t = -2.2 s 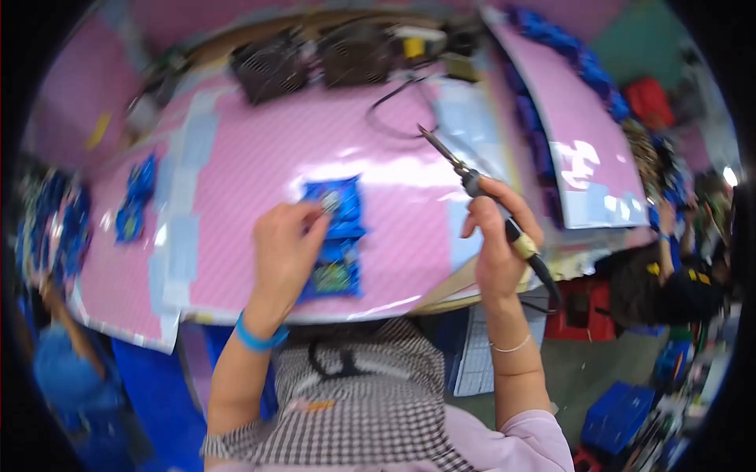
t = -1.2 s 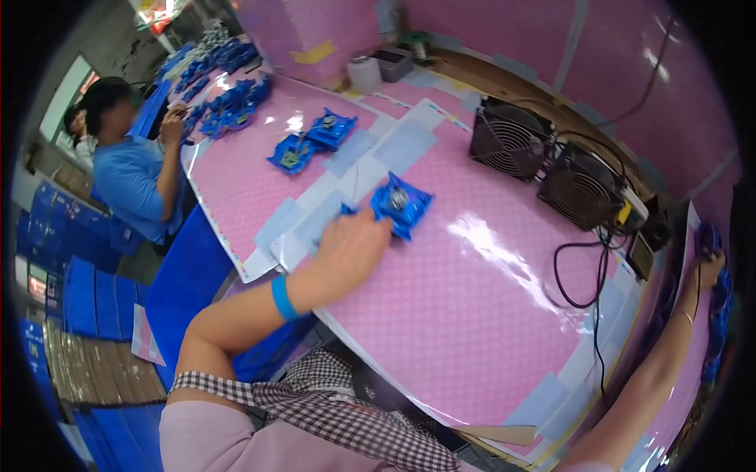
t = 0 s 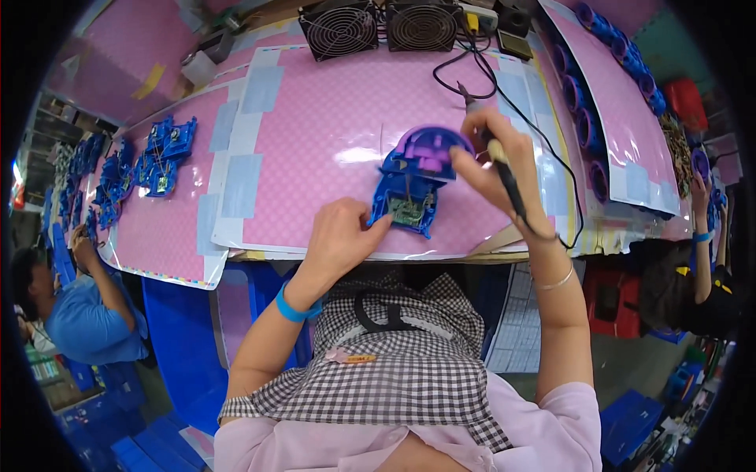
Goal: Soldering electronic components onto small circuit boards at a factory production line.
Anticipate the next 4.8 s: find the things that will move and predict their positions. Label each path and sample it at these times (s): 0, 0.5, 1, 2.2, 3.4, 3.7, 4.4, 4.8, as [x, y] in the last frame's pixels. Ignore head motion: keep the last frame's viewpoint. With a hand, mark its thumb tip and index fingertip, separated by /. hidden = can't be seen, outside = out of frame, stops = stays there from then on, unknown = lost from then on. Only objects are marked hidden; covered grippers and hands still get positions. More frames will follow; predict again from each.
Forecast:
soldering iron: [490, 142] [450, 147] [523, 172] [472, 203] [494, 194] [489, 194] [489, 195] [488, 201]
blue two-part toy housing with circuit board: [413, 183] [387, 202] [379, 187] [396, 184] [390, 185] [393, 186] [400, 184] [401, 184]
left hand: [387, 219]/[361, 224] [366, 253]/[350, 256] [327, 159]/[342, 151] [383, 160]/[386, 150] [328, 157]/[327, 156] [367, 167]/[363, 158] [401, 172]/[402, 168] [402, 172]/[401, 167]
right hand: [454, 155]/[463, 139] [439, 162]/[434, 149] [548, 194]/[526, 157] [459, 198]/[458, 183] [482, 188]/[479, 176] [477, 190]/[474, 179] [478, 191]/[476, 179] [479, 196]/[476, 185]

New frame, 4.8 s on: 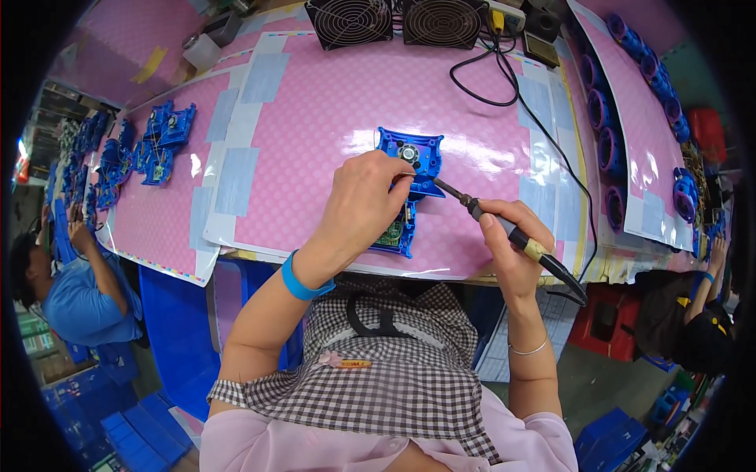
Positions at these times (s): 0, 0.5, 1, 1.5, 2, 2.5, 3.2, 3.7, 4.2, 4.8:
soldering iron: [496, 223] [509, 217] [515, 218] [522, 219] [483, 216] [480, 214] [691, 266] [685, 206] [682, 200] [501, 206]
blue two-part toy housing with circuit board: [404, 192] [404, 192] [404, 193] [395, 194] [399, 193] [399, 192] [402, 188] [282, 123] [186, 136] [186, 136]
blue two-part toy housing with circuit board: [684, 195] [684, 195] [684, 195] [684, 195] [684, 195] [684, 195] [684, 195] [683, 182] [676, 164] [435, 171]
left hand: [406, 180]/[405, 174] [404, 178]/[405, 174] [405, 178]/[405, 169] [378, 158]/[376, 148] [390, 171]/[391, 162] [392, 174]/[392, 163] [386, 181]/[377, 168] [286, 136]/[286, 134] [210, 127]/[222, 142] [403, 210]/[380, 207]
right hand: [486, 216]/[485, 204] [500, 215]/[500, 202] unknown

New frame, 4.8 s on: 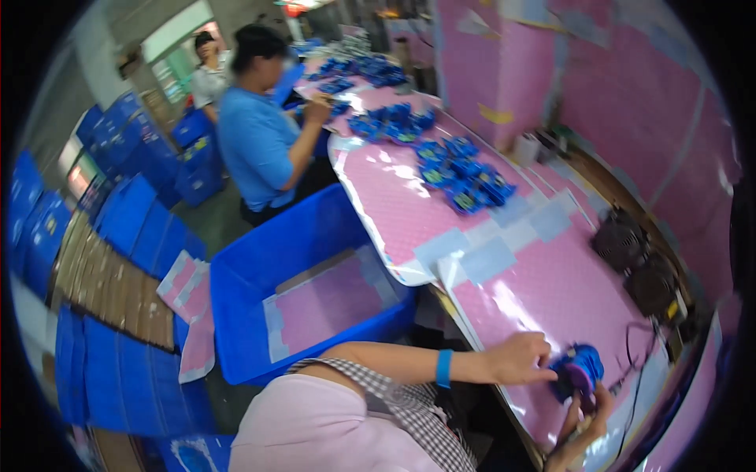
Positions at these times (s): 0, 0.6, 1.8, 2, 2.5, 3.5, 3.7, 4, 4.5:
soldering iron: [584, 419] [599, 385] [597, 351] [577, 381] [575, 425] stops
blue two-part toy housing with circuit board: [576, 372] [558, 362] [526, 350] [541, 361] [549, 370] stops
left hand: [549, 376]/[538, 363] [541, 368]/[527, 359] [514, 352]/[487, 345] [521, 363]/[500, 357] [560, 347]/[566, 347] [561, 358]/[568, 355] [566, 364]/[572, 361] [566, 363]/[573, 360] [571, 353]/[574, 348]
right hand: [585, 397]/[601, 386] [596, 374]/[602, 364] [582, 353]/[590, 354] [566, 387]/[572, 386] [571, 418]/[579, 410] [578, 417]/[583, 409] stops

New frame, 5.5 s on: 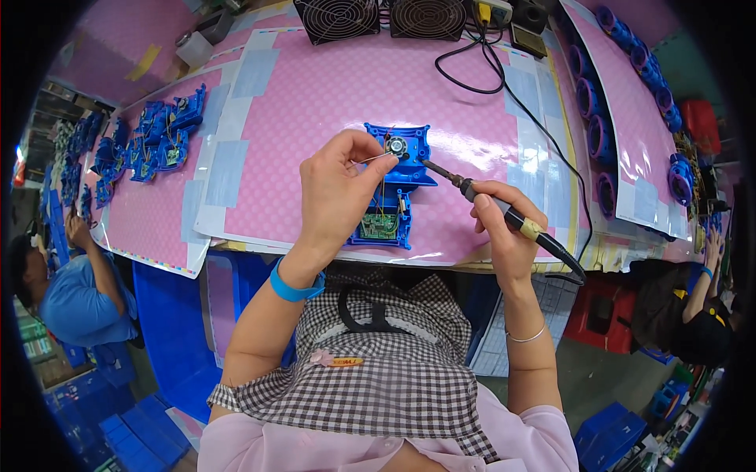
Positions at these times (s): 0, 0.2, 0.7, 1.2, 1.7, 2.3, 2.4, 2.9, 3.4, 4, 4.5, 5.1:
soldering iron: [491, 203] [476, 204] [472, 202] [484, 202] [513, 188] [506, 184] [507, 194] [487, 201] [485, 202] [483, 204] [527, 202] [495, 197]
blue two-part toy housing with circuit board: [390, 186] [390, 186] [389, 186] [391, 184] [396, 186] [373, 206] [378, 189] [394, 186] [395, 186] [395, 186] [400, 184] [388, 185]
left hand: [390, 162]/[383, 157] [382, 166]/[380, 159] [383, 167]/[380, 160] [386, 167]/[381, 160] [405, 148]/[391, 146] [384, 155]/[377, 146] [387, 161]/[378, 149] [402, 169]/[398, 160] [404, 171]/[400, 162] [405, 171]/[400, 161] [402, 168]/[396, 161] [397, 162]/[393, 152]
right hand: [479, 198]/[475, 185] [463, 198]/[460, 185] [458, 196]/[455, 183] [474, 197]/[471, 182] [508, 183]/[505, 170] [502, 177]/[497, 168] [500, 189]/[496, 178] [475, 193]/[472, 181] [473, 194]/[469, 182] [473, 197]/[470, 184] [507, 200]/[510, 183] [441, 242]/[471, 211]

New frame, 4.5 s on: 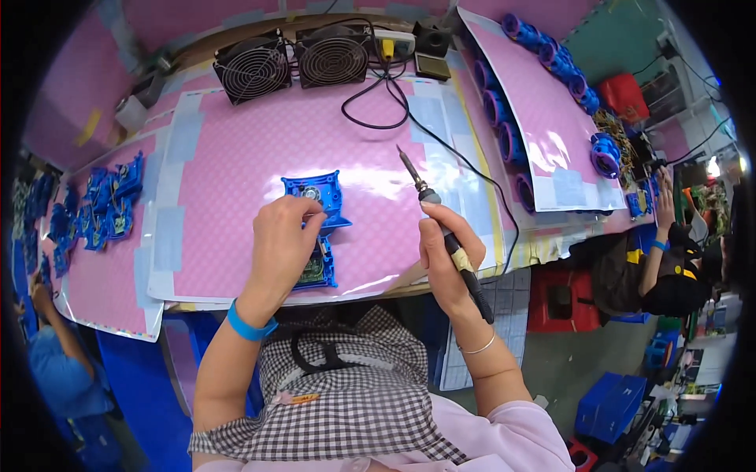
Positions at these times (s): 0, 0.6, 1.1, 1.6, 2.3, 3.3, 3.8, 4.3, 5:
soldering iron: [438, 221] [407, 223] [168, 180] [618, 180] [533, 177] [384, 143] [354, 212] [398, 236] [383, 237]
blue two-part toy housing with circuit board: [314, 230] [307, 232] [132, 200] [136, 184] [128, 183] stops
blue two-part toy housing with circuit board: [605, 155] [605, 155] [605, 155] [606, 155] [491, 142] [334, 204] [305, 226] [305, 230] [310, 229]
left hand: [321, 213]/[315, 208] [313, 209]/[308, 201] [140, 277]/[148, 282] [147, 184]/[154, 177] [134, 184]/[150, 177] [318, 249]/[295, 261] [287, 265]/[267, 282] [265, 219]/[274, 209] [281, 216]/[285, 207]
right hand: [419, 224]/[420, 208] [366, 275]/[388, 241] [157, 222]/[163, 192] [610, 162]/[622, 162] [494, 169]/[494, 140] [349, 162]/[371, 149] [343, 224]/[347, 219] [387, 234]/[383, 219] [367, 237]/[365, 220]

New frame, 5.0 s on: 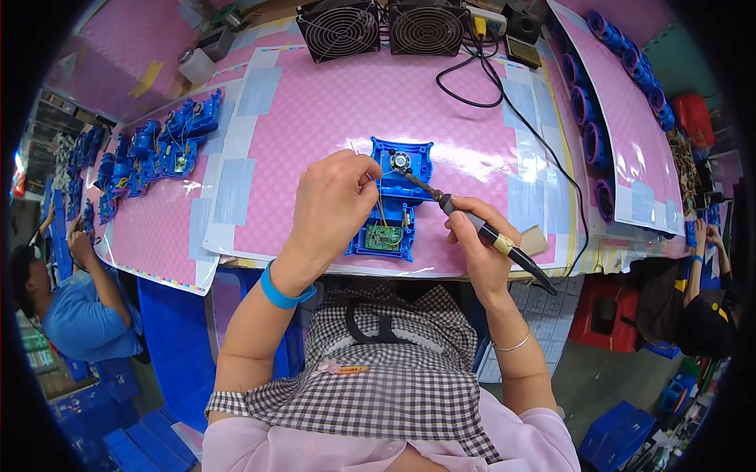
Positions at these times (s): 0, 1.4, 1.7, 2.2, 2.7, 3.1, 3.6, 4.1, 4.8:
soldering iron: [469, 218] [482, 216] [490, 212] [486, 215] [491, 214] [482, 217] [493, 218] [523, 210] [517, 227]
blue two-part toy housing with circuit board: [393, 198] [397, 201] [391, 198] [393, 200] [396, 199] [396, 200] [396, 201] [408, 191] [391, 198]
left hand: [365, 181]/[371, 172] [394, 170]/[395, 159] [352, 169]/[345, 161] [385, 167]/[382, 163] [403, 184]/[400, 175] [404, 183]/[398, 175] [403, 181]/[398, 175] [411, 176]/[405, 179] [400, 180]/[397, 170]
right hand: [453, 216]/[453, 197] [469, 210]/[467, 198] [477, 209]/[476, 196] [472, 209]/[471, 197] [477, 208]/[476, 195] [468, 215]/[467, 203] [482, 216]/[481, 203] [512, 204]/[507, 194] [504, 223]/[507, 206]

